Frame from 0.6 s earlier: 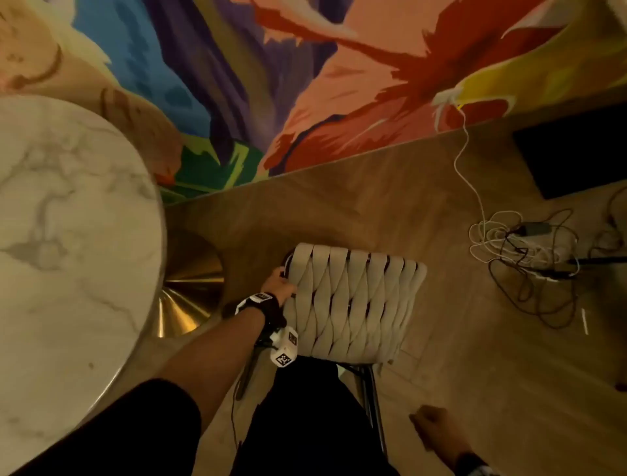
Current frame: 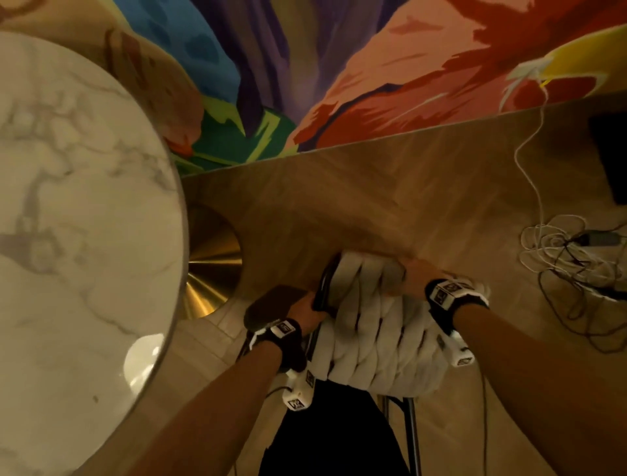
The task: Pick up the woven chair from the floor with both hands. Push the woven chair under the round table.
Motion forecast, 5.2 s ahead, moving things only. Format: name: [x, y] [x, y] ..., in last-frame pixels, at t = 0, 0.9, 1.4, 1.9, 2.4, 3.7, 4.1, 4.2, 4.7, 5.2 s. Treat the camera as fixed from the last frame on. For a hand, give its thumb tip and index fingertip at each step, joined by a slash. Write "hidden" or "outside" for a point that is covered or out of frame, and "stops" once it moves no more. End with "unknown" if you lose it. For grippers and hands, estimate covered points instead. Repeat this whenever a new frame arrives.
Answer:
gray woven chair: [374, 326] [410, 224] [397, 233] [410, 258] [411, 260] [355, 245] [347, 237] [346, 237] [327, 227] [312, 229]
left hand: [331, 314]/[324, 298] [321, 314]/[320, 286] [318, 369]/[325, 362] [303, 392]/[313, 390] [348, 430]/[345, 381] [275, 393]/[281, 385] [293, 362]/[295, 365] [292, 370]/[284, 363] [273, 362]/[267, 351] [255, 365]/[255, 355]
right hand: [382, 291]/[393, 260] [404, 328]/[425, 309] [386, 386]/[367, 359] [452, 385]/[448, 391] [548, 333]/[526, 321] [473, 319]/[466, 303] [457, 319]/[463, 298] [453, 317]/[459, 298] [431, 299]/[440, 279] [414, 303]/[424, 284]

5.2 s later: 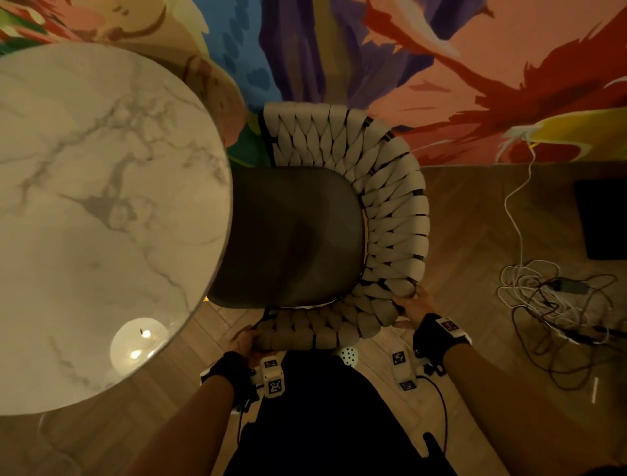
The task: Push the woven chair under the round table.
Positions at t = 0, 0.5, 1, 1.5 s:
left hand: [260, 331]/[259, 326] [262, 333]/[253, 328] [256, 328]/[246, 319] [249, 330]/[244, 323]
right hand: [393, 297]/[403, 286] [393, 292]/[405, 284] [387, 282]/[399, 278] [384, 287]/[400, 282]

